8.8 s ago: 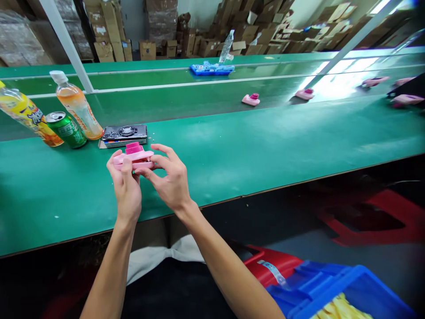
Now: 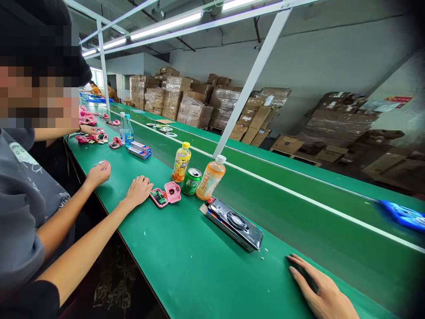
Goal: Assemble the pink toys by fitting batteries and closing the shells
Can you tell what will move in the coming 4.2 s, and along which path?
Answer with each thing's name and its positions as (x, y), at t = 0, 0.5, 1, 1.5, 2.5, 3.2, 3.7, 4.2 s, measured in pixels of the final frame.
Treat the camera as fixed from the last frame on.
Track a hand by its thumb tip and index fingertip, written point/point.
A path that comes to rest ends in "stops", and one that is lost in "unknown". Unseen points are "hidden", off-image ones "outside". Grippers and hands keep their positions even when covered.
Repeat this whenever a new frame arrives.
pink toy camera: (165, 195) (165, 195) (165, 195) (167, 198) (180, 240) stops
small silver battery with yellow tape: hidden hidden hidden hidden hidden (155, 237) (154, 234) (165, 226)
pale yellow adhesive backing paper: hidden hidden hidden hidden hidden (155, 236) (155, 233) (165, 225)
left hand: (152, 187)/(150, 183) (152, 186)/(149, 183) (158, 190)/(154, 189) (160, 193)/(160, 194) (169, 228)/(176, 223) (146, 220)/(141, 210) (153, 239)/(154, 228) (168, 221)/(168, 223)

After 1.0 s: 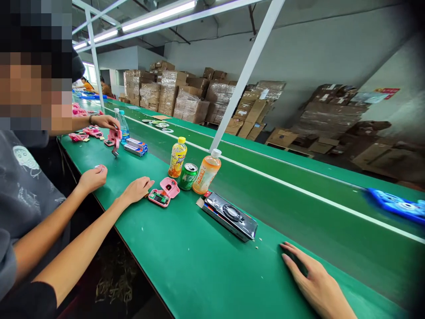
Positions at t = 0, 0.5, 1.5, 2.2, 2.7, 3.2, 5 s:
pink toy camera: (164, 193) (164, 194) (177, 235) stops
small silver battery with yellow tape: hidden hidden hidden (153, 233) (152, 230) (163, 222) (156, 217)
pale yellow adhesive backing paper: hidden hidden hidden (153, 232) (152, 229) (163, 221) (155, 253)
left hand: (155, 187)/(151, 186) (157, 190)/(158, 191) (166, 223)/(173, 218) (143, 216)/(139, 207) (151, 235)/(151, 224) (165, 217)/(165, 218) (163, 219)/(162, 212)

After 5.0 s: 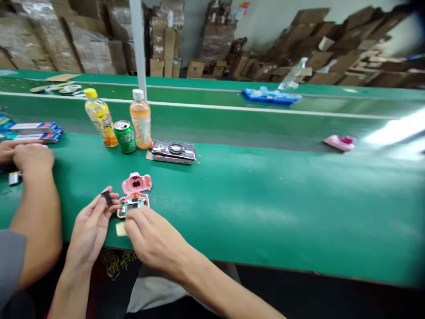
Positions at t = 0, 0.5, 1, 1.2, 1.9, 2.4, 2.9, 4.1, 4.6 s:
pink toy camera: (135, 198) (135, 198) (135, 198) (138, 194) (139, 197) (141, 199) (138, 202) (137, 201) (125, 196)
small silver battery with yellow tape: (107, 198) (131, 198) (133, 210) (137, 206) (140, 207) (138, 209) (137, 209) (135, 208) hidden
left hand: (112, 196)/(112, 189) (135, 202)/(138, 200) (129, 206)/(130, 204) (133, 207)/(127, 196) (128, 202)/(133, 196) (128, 202)/(132, 199) (131, 215)/(133, 204) (125, 215)/(124, 202) (99, 195)/(113, 175)

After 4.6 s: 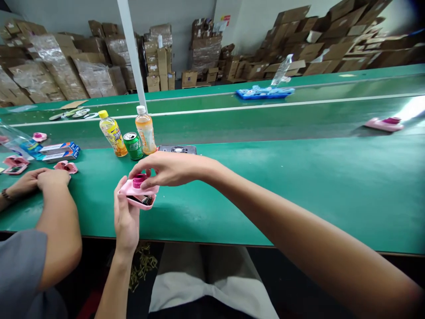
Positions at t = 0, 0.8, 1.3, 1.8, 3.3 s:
pink toy camera: (139, 191) (149, 180) (155, 181) (179, 206) (235, 126)
left hand: (120, 189)/(129, 175) (136, 179)/(143, 172) (146, 177)/(150, 173) (160, 198)/(163, 190) unknown
right hand: (139, 186)/(129, 184) (153, 186)/(151, 180) (160, 195)/(159, 188) (191, 235)/(194, 198) (233, 134)/(247, 126)

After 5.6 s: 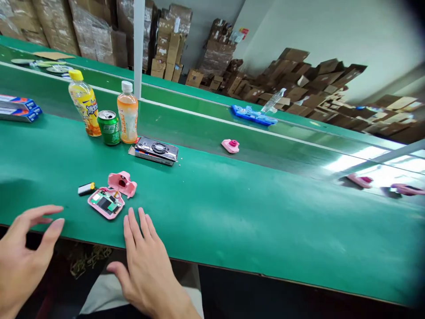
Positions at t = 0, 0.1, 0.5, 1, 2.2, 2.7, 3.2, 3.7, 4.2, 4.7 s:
pink toy camera: (112, 196) (112, 196) (115, 193) (169, 225) stops
small silver battery with yellow tape: (86, 189) (86, 189) (90, 189) (94, 189) (148, 209) (150, 209) (146, 205) (148, 210) (142, 206) (139, 207)
right hand: (112, 264)/(125, 216) (121, 279)/(127, 229) (140, 256)/(139, 224) (132, 241)/(125, 232) (145, 203)/(144, 200) (150, 203)/(148, 204) (149, 214)/(148, 211) (154, 208)/(147, 209) (149, 206)/(141, 207) (145, 206)/(143, 214)

